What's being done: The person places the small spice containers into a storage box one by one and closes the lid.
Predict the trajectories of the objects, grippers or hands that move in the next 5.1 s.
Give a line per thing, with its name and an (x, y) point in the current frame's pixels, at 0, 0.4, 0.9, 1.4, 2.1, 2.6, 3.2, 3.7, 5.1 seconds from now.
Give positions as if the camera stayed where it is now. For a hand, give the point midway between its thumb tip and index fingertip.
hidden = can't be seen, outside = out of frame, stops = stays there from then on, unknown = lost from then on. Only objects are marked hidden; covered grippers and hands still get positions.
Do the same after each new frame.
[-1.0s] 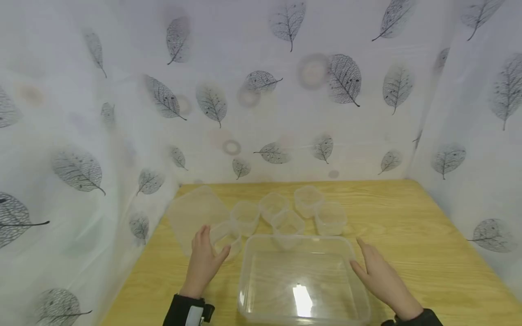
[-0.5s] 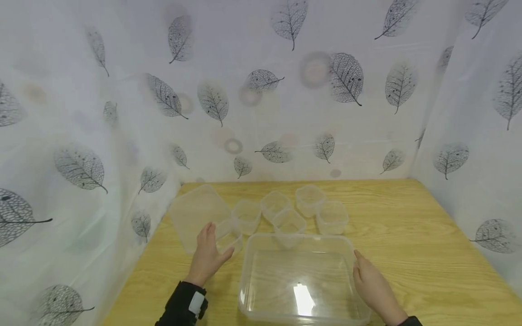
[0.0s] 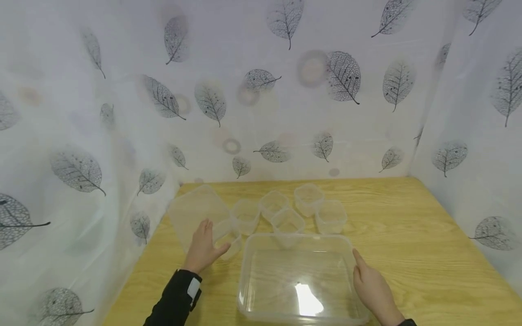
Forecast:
small clear plastic spice container: (226, 238) (226, 238) (226, 238) (226, 238) (224, 236) (238, 225) (264, 239) (274, 263) (279, 281)
left hand: (219, 233) (223, 235) (224, 236) (227, 236) (221, 234) (234, 227) (259, 242) (271, 263) (276, 278)

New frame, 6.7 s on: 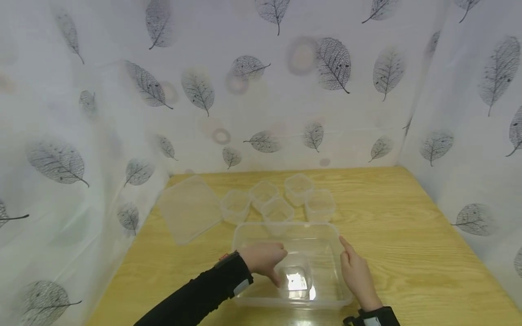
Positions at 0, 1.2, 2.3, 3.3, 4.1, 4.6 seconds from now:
small clear plastic spice container: (294, 276) (316, 277) (320, 277) stops
left hand: (279, 276) (310, 282) (315, 281) (298, 236) (276, 214) (273, 213)

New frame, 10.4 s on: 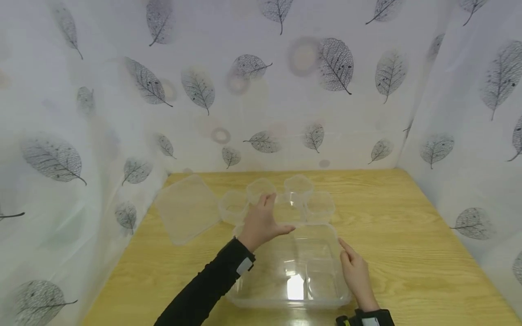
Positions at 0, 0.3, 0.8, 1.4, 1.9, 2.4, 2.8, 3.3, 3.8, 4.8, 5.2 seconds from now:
small clear plastic spice container: (287, 211) (292, 229) (290, 244) (288, 247) (286, 247) (287, 246) (294, 244) (299, 244) (307, 243) (313, 243) (315, 243)
left hand: (283, 211) (289, 229) (289, 243) (287, 244) (281, 243) (282, 244) (288, 245) (294, 244) (301, 243) (307, 242) (310, 241)

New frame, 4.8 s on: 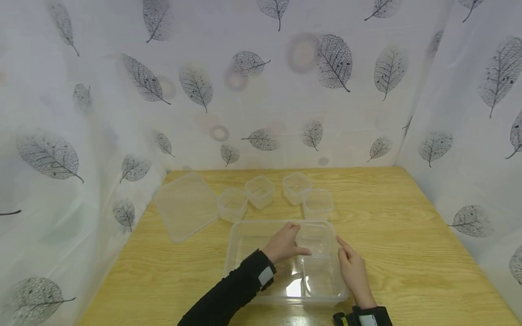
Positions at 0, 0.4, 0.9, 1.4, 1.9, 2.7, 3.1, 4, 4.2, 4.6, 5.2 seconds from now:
left hand: (305, 240) (307, 239) (308, 239) (308, 240) (308, 240) (308, 238) (304, 234) (279, 215) (274, 213) (262, 209) (256, 204)

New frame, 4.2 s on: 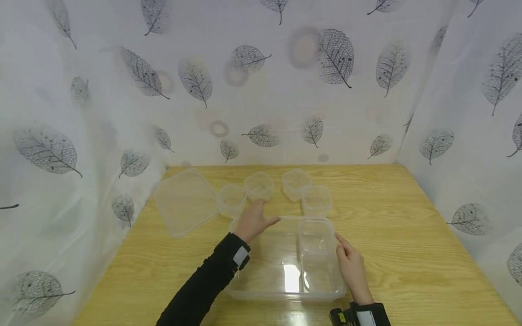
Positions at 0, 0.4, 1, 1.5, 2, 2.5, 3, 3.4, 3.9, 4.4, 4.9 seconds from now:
left hand: (273, 210) (262, 206) (256, 201) (254, 198) (252, 196) (245, 194) (236, 195) (231, 199) (229, 204) stops

